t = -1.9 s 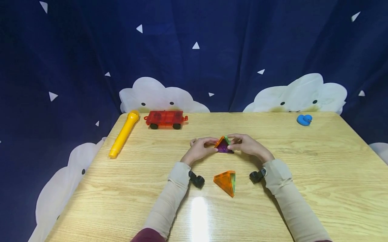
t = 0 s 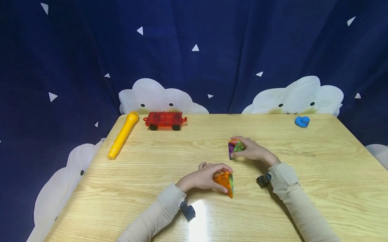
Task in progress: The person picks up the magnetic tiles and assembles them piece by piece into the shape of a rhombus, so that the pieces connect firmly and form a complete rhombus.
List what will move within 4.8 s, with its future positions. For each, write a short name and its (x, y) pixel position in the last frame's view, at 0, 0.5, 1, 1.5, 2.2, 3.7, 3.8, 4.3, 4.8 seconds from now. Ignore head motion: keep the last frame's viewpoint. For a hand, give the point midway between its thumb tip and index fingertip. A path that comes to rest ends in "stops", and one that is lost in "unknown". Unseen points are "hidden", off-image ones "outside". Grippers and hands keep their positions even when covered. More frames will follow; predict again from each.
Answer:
purple, green and orange magnetic tile pyramid: (236, 148) (241, 161) (240, 166) (238, 168) (235, 169) (235, 169) (235, 169) (236, 169) (238, 169)
orange and green magnetic tile pyramid: (226, 182) (224, 179) (217, 171) (217, 171) (219, 170) (220, 169) (221, 170) (221, 169) (226, 169)
left hand: (232, 182) (230, 179) (223, 170) (221, 171) (223, 170) stops
right hand: (233, 147) (238, 161) (238, 166) (236, 168) (234, 168) (231, 167) (231, 167) (232, 168) (235, 169)

